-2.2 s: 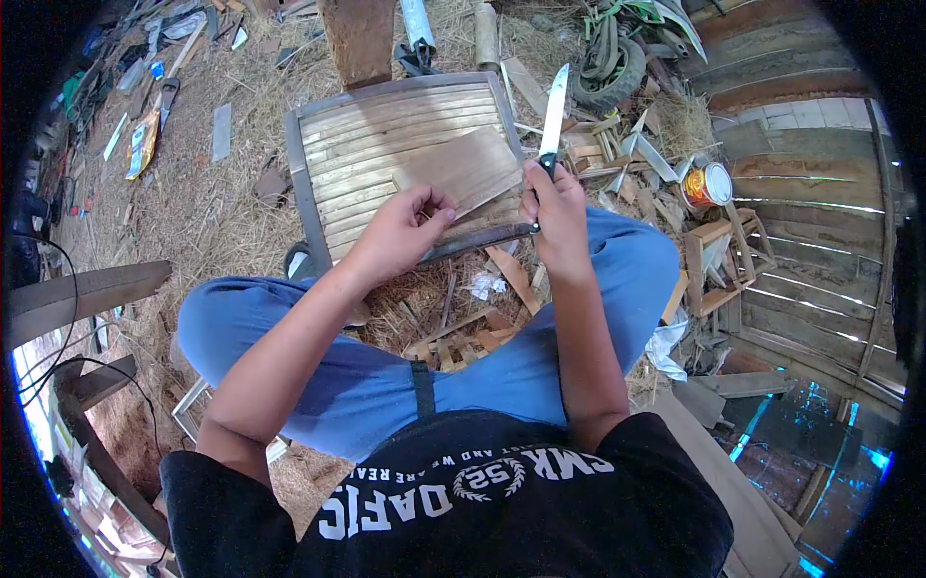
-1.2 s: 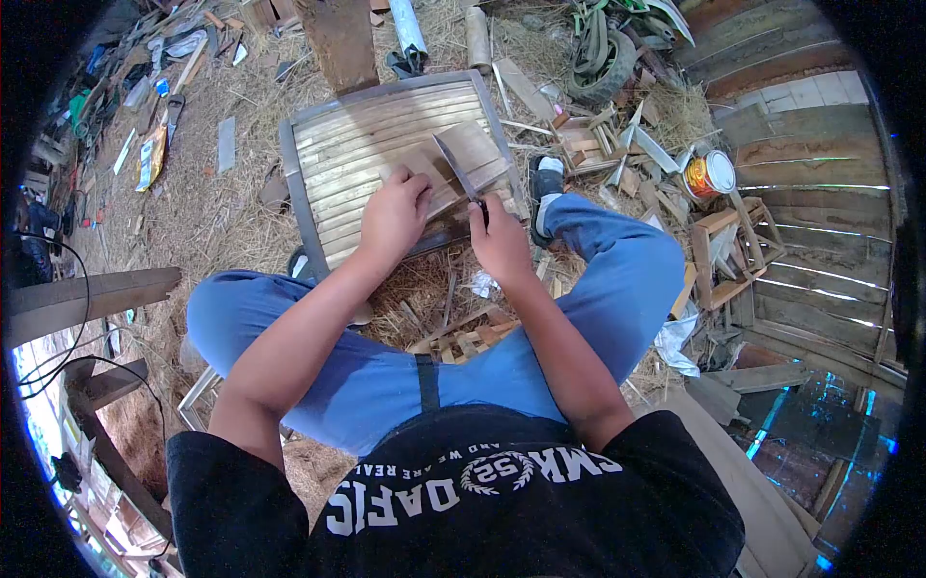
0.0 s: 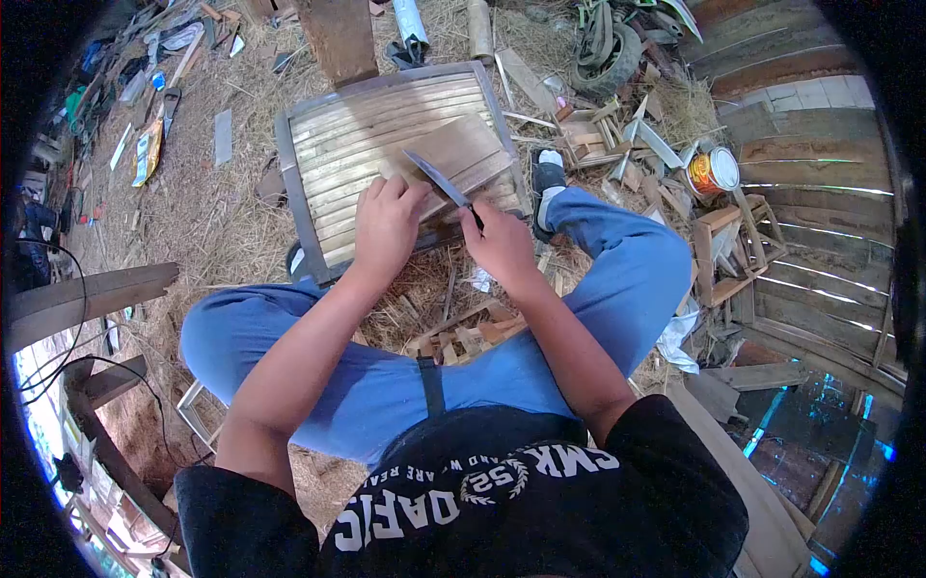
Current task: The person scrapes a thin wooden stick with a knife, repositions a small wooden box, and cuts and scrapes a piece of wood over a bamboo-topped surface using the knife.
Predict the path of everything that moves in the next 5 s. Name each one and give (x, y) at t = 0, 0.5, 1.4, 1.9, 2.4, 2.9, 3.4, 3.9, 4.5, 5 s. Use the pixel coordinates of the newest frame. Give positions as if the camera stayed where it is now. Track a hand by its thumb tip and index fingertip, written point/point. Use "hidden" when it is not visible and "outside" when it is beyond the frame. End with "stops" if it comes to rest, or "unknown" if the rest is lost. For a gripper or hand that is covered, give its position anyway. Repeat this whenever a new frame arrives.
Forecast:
knife with black handle: (447, 188) (443, 187) (461, 177) (449, 181) (448, 179) (468, 165) (458, 178) (474, 163) (452, 184) (520, 152)
right hand: (464, 213)/(477, 219) (460, 213)/(478, 220) (473, 205)/(488, 214) (468, 203)/(485, 210) (469, 201)/(485, 211) (483, 187)/(496, 201) (478, 198)/(496, 210) (488, 191)/(503, 207) (475, 205)/(494, 214) (535, 167)/(539, 182)

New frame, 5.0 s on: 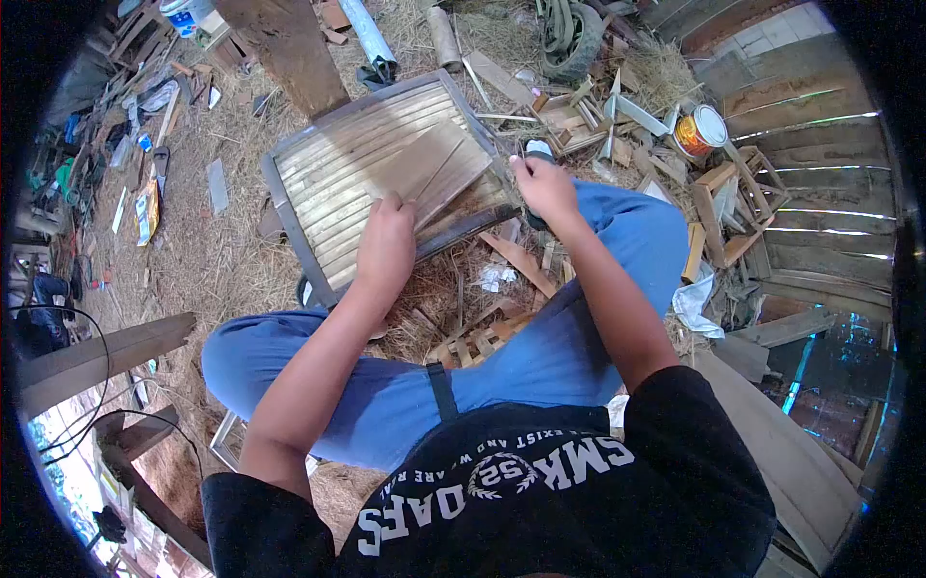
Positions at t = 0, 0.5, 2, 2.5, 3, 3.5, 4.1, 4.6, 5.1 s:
knife with black handle: (496, 147) (476, 147) (465, 152) (509, 110) (550, 94) (558, 85) (555, 85) stops
thin wooden stick: (440, 168) (436, 165) (438, 160) (463, 164) (493, 162) (499, 176) stops
left hand: (405, 221)/(410, 213) (406, 203)/(405, 197) (413, 200)/(416, 185) (433, 207)/(422, 188) (460, 219)/(449, 198) (471, 224)/(465, 205) stops
right hand: (513, 159)/(522, 173) (492, 158)/(498, 181) (481, 166)/(487, 190) (496, 145)/(490, 155) (521, 138)/(521, 144) (521, 135)/(521, 138) (521, 135)/(518, 139) stops

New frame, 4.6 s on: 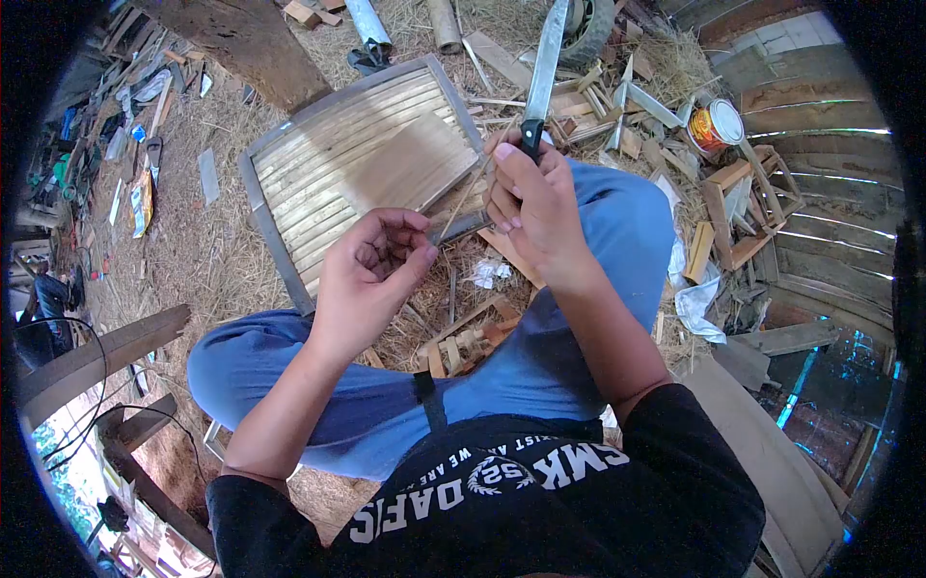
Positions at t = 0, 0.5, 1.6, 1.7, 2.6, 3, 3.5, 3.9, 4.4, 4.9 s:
knife with black handle: (541, 84) (538, 84) (486, 114) (491, 116) (415, 191) (405, 205) (407, 208) (415, 199) (415, 199) (401, 210)
thin wooden stick: (470, 188) (473, 187) (435, 176) (430, 178) (403, 189) (413, 183) stops
left hand: (431, 254)/(423, 225) (434, 255)/(426, 226) (402, 213)/(404, 201) (395, 213)/(397, 203) (373, 232)/(370, 229) stops
right hand: (500, 146)/(492, 149) (500, 147)/(489, 151) (461, 150)/(466, 156) (469, 152)/(468, 160) (437, 211)/(460, 219) (434, 215)/(459, 223) (434, 223)/(459, 229) (447, 208)/(469, 217) (443, 219)/(466, 224) (428, 226)/(454, 232)

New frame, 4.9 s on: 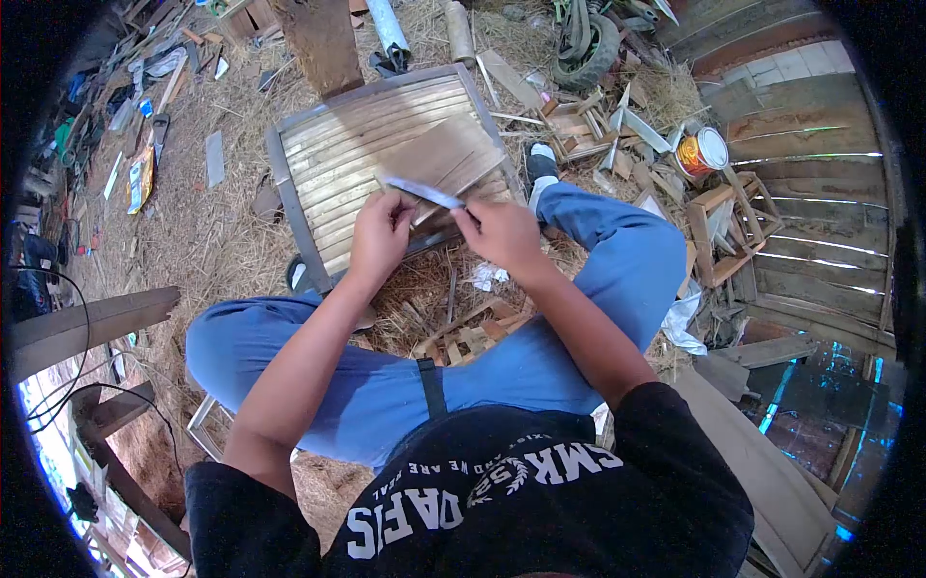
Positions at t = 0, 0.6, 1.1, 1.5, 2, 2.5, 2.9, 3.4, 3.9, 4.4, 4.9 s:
knife with black handle: (433, 195) (468, 162) (455, 165) (478, 151) (473, 160) (486, 150) (438, 189) (432, 192) (437, 185) (437, 188) (452, 164)
right hand: (458, 211)/(479, 220) (482, 190)/(496, 201) (476, 188)/(493, 199) (495, 178)/(502, 192) (488, 182)/(503, 196) (486, 179)/(498, 191) (458, 207)/(479, 215) (456, 207)/(478, 214) (466, 197)/(486, 210) (461, 203)/(483, 213) (474, 186)/(494, 198)

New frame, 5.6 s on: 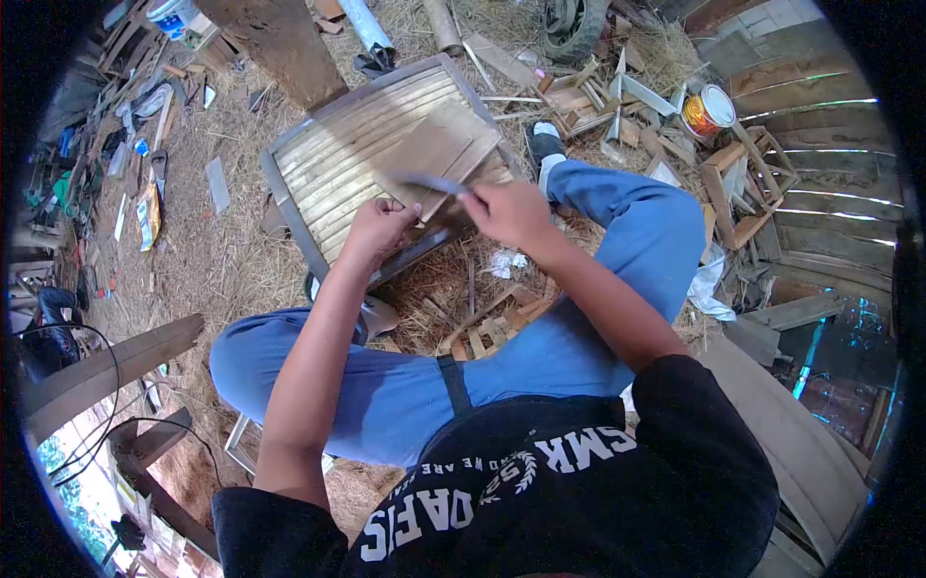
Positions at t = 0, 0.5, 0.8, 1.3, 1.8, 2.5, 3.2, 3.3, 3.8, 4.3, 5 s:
knife with black handle: (440, 185) (447, 180) (453, 163) (456, 156) (465, 150) (478, 138) (454, 158) (433, 184) (433, 178) (444, 173) (433, 177)
right hand: (466, 197)/(489, 205) (476, 181)/(499, 190) (474, 178)/(494, 191) (468, 183)/(489, 193) (480, 174)/(499, 185) (483, 167)/(502, 179) (473, 177)/(494, 190) (468, 185)/(491, 194) (463, 193)/(487, 200) (467, 192)/(489, 200) (456, 194)/(481, 203)

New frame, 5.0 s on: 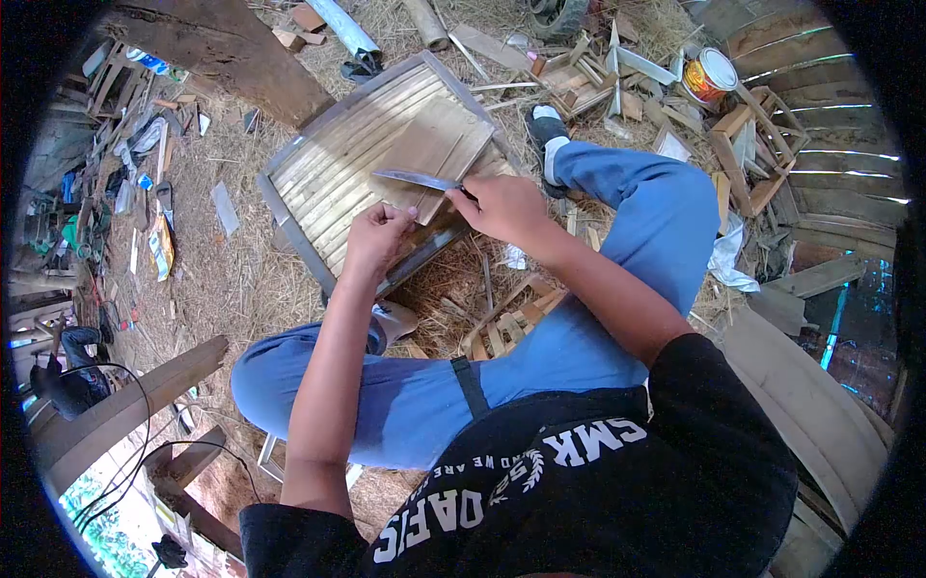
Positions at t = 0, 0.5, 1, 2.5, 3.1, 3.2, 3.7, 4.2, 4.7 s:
knife with black handle: (427, 181) (430, 178) (443, 174) (461, 150) (446, 169) (436, 184) (435, 186) (449, 164) (466, 151)
right hand: (453, 195)/(480, 200) (456, 191)/(485, 197) (467, 187)/(493, 189) (473, 176)/(498, 184) (470, 186)/(493, 194) (462, 195)/(487, 199) (462, 199)/(487, 204) (476, 180)/(502, 192) (479, 177)/(505, 183)

